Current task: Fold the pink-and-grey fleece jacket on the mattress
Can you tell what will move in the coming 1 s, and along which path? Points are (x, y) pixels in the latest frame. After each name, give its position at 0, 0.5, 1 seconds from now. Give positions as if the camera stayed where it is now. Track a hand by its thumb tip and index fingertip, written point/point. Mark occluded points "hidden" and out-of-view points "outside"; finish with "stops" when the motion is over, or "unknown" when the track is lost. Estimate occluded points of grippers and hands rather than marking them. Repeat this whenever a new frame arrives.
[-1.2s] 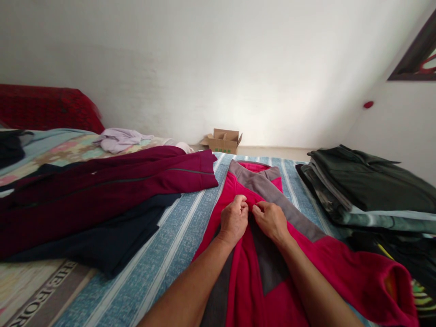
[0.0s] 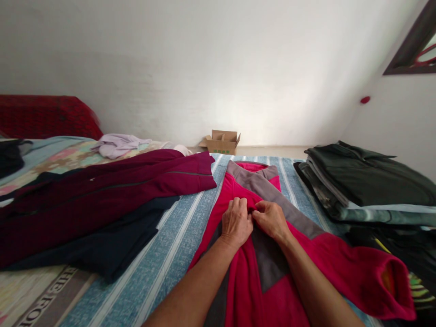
left hand: (247, 214)/(247, 208) (243, 211)/(246, 202) (240, 208)/(244, 205)
right hand: (257, 213)/(254, 215) (254, 209)/(251, 213) (258, 210)/(249, 206)

